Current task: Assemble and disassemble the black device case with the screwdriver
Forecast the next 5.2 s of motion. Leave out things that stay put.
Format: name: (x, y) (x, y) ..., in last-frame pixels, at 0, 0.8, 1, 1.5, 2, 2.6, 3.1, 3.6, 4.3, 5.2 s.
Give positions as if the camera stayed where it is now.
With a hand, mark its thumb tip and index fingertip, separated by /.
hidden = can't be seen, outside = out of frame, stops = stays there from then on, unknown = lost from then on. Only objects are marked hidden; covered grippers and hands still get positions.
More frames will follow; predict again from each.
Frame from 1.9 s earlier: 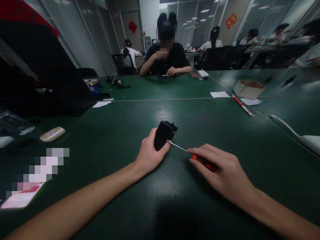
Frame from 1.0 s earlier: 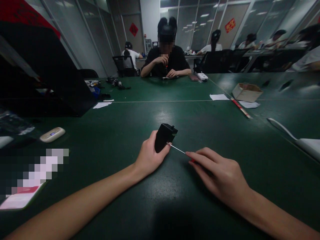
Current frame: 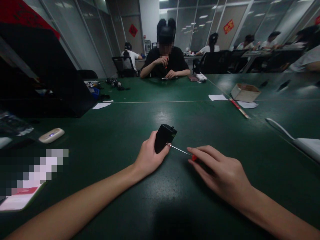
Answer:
black device case with green circuit board: (163, 137) (162, 137) (162, 137) (162, 137) (163, 137) (163, 137) (163, 135) (173, 147) (174, 159) (174, 161)
black case cover plate: (171, 139) (170, 139) (171, 139) (170, 139) (171, 139) (171, 139) (169, 137) (173, 147) (174, 158) (173, 158)
orange and black screwdriver: (194, 157) (194, 157) (193, 157) (192, 157) (194, 156) (193, 157) (197, 151) (197, 150) (191, 158) (213, 159)
left hand: (169, 144)/(165, 136) (170, 143)/(165, 136) (170, 144)/(165, 136) (169, 143)/(165, 136) (169, 143)/(165, 136) (170, 144)/(165, 137) (167, 139)/(170, 133) (173, 154)/(171, 138) (178, 166)/(178, 152) (181, 169)/(178, 153)
right hand: (195, 161)/(187, 149) (196, 162)/(189, 151) (198, 161)/(190, 152) (198, 163)/(189, 156) (201, 164)/(191, 157) (201, 165)/(192, 156) (186, 160)/(186, 153) (185, 160)/(185, 147) (184, 169)/(181, 154) (213, 160)/(213, 158)

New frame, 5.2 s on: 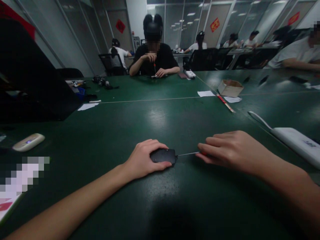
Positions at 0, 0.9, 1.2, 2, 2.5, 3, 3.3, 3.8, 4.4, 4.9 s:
black device case with green circuit board: (164, 158) (165, 158) (165, 158) (167, 161) (167, 165) (167, 167) (167, 167) (167, 168) (167, 166) (162, 165)
black case cover plate: (163, 155) (164, 156) (164, 156) (165, 160) (165, 163) (165, 165) (165, 166) (165, 167) (165, 163) (140, 133)
orange and black screwdriver: (200, 153) (198, 157) (199, 154) (179, 151) (179, 153) (177, 157) (178, 156) (176, 153) (184, 146) (184, 145)
left hand: (171, 165)/(168, 150) (170, 165)/(169, 150) (170, 165)/(169, 150) (170, 170)/(171, 152) (170, 174)/(174, 154) (171, 177)/(174, 155) (170, 178)/(175, 157) (171, 180)/(174, 158) (173, 173)/(175, 154) (139, 124)/(149, 123)
right hand: (200, 154)/(201, 152) (195, 157)/(198, 163) (199, 155)/(201, 155) (180, 151)/(175, 144) (179, 152)/(176, 147) (180, 156)/(177, 151) (182, 153)/(176, 150) (177, 156)/(172, 152) (185, 149)/(183, 142) (183, 156)/(183, 145)

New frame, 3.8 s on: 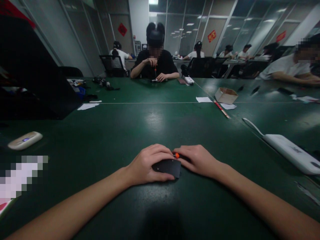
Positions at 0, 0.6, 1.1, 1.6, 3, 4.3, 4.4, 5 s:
black device case with green circuit board: (167, 170) (168, 168) (163, 166) (166, 159) (167, 148) (176, 142) (175, 143) (175, 150)
black case cover plate: (166, 168) (167, 165) (142, 135) (149, 133) (153, 145) (159, 144) stops
orange and black screwdriver: (178, 155) (185, 149) (185, 148) (198, 151) stops
left hand: (172, 181)/(176, 159) (174, 174)/(177, 156) (141, 126)/(151, 125) (146, 130)/(153, 127) (166, 157)/(159, 140) (161, 149)/(165, 142) (161, 150)/(164, 140) (162, 152)/(163, 141)
right hand: (177, 158)/(173, 154) (185, 151)/(183, 145) (184, 158)/(183, 148) (174, 166)/(173, 152) (174, 153)/(164, 141) (179, 144)/(170, 139) (178, 146)/(171, 140) (176, 149)/(170, 143)

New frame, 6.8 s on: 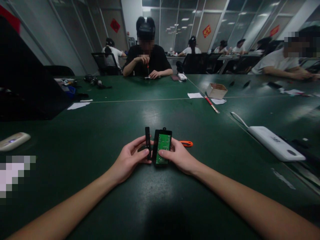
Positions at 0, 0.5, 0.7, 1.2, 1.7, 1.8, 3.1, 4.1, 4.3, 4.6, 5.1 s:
black device case with green circuit board: (162, 147) (161, 148) (162, 149) (160, 149) (160, 149) (160, 149) (160, 140) (156, 141) (156, 142) (153, 146) (155, 143)
black case cover plate: (148, 143) (153, 144) (153, 144) (152, 144) (152, 144) (152, 144) (143, 137) (147, 140) (147, 141) (152, 146) (155, 142)
left hand: (150, 150)/(152, 136) (154, 154)/(152, 138) (154, 155)/(152, 139) (154, 154)/(151, 138) (154, 154)/(151, 138) (154, 154)/(151, 137) (145, 144)/(149, 134) (151, 150)/(149, 136) (153, 152)/(150, 134) (156, 157)/(154, 135) (143, 143)/(147, 134)
right hand: (157, 152)/(156, 138) (154, 154)/(155, 139) (154, 154)/(154, 139) (155, 156)/(152, 139) (155, 155)/(152, 140) (155, 155)/(152, 139) (161, 146)/(156, 135) (154, 150)/(150, 136) (153, 149)/(148, 141) (157, 142)/(157, 134) (164, 135)/(161, 134)

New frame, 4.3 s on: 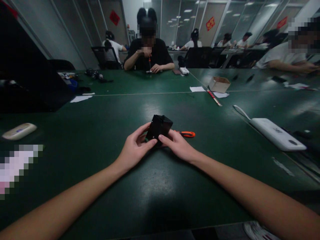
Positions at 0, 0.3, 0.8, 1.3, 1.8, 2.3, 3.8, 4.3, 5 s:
black device case with green circuit board: (160, 131) (157, 135) (159, 132) (154, 134) (151, 139) (147, 132) (144, 113) stops
black case cover plate: (151, 130) (156, 135) (159, 131) (154, 132) (151, 138) (146, 131) (146, 113) (144, 113) (147, 115)
orange and black screwdriver: (181, 133) (181, 133) (181, 133) (181, 133) (181, 133) (181, 133) (175, 130) (168, 126) (171, 131)
left hand: (157, 140)/(154, 123) (160, 145)/(158, 124) (148, 132)/(151, 125) (140, 127)/(148, 123) (147, 130)/(146, 127) (154, 135)/(145, 122) (153, 125)/(146, 116) (152, 124)/(145, 116) (153, 125)/(146, 112)
right hand: (158, 137)/(152, 130) (161, 131)/(161, 124) (168, 124)/(164, 124) (163, 129)/(159, 128) (158, 136)/(158, 135) (156, 136)/(154, 135) (175, 131)/(178, 130) (170, 131)/(166, 126) (169, 131)/(165, 131)

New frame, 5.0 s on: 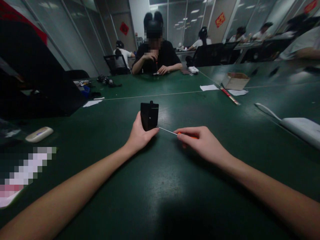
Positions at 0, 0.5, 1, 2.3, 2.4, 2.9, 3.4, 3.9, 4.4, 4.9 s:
black device case with green circuit board: (148, 117) (148, 119) (151, 122) (150, 121) (151, 121) (152, 123) (151, 122) (148, 121) (152, 121) (153, 121)
black case cover plate: (154, 117) (153, 120) (157, 122) (156, 122) (156, 122) (157, 124) (156, 123) (151, 121) (158, 121) (159, 122)
orange and black screwdriver: (179, 135) (179, 139) (181, 140) (180, 137) (181, 138) (183, 137) (181, 136) (187, 123) (179, 131) (181, 129)
left hand: (160, 128)/(152, 114) (161, 131)/(153, 118) (160, 132)/(154, 117) (160, 131)/(153, 118) (160, 131)/(153, 118) (160, 132)/(153, 116) (160, 132)/(153, 118) (155, 121)/(152, 119) (159, 123)/(155, 123) (160, 125)/(156, 124)
right hand: (177, 135)/(173, 134) (183, 146)/(173, 140) (177, 143)/(174, 139) (177, 137)/(171, 141) (178, 137)/(172, 140) (176, 138)/(170, 141) (182, 145)/(172, 141) (184, 130)/(177, 124) (178, 138)/(169, 132) (179, 135)/(174, 130)

